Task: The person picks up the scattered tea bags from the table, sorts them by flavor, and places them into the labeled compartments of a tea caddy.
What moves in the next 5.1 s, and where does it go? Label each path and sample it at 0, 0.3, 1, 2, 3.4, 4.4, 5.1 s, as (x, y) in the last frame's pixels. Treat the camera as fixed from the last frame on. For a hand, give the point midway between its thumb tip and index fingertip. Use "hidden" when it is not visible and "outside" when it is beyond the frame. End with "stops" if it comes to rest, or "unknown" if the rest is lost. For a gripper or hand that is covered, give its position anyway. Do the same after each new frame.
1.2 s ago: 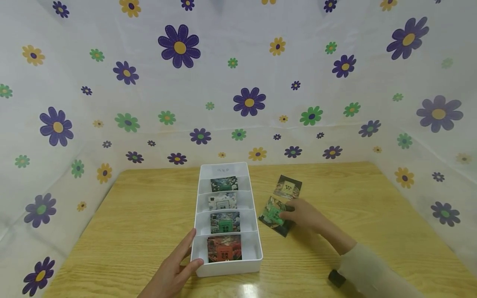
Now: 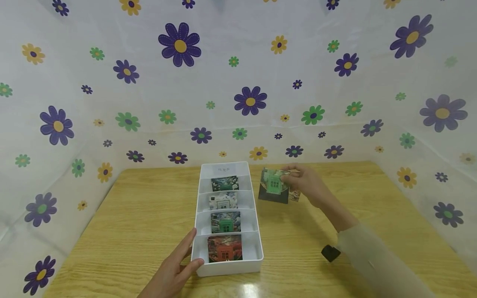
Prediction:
tea bag with light green label: (274, 185) (262, 165) (233, 152) (225, 172) stops
right hand: (281, 174) (272, 155) (246, 144) (235, 167) (270, 154) (287, 177) (288, 183)

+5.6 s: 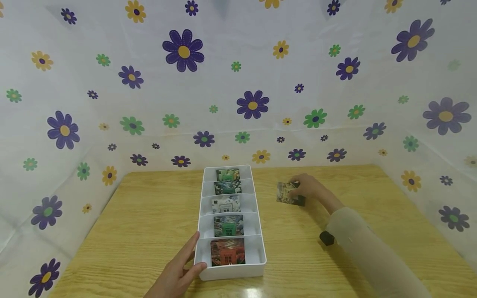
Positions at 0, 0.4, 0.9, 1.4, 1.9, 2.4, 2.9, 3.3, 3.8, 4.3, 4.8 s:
tea bag with pale yellow label: (291, 194) (292, 196) (290, 194) (283, 184) (270, 162) (246, 158) (232, 168) (229, 174) stops
right hand: (289, 188) (290, 190) (288, 180) (289, 171) (279, 153) (257, 149) (242, 159) (240, 167) (238, 169) (237, 167) (254, 161)

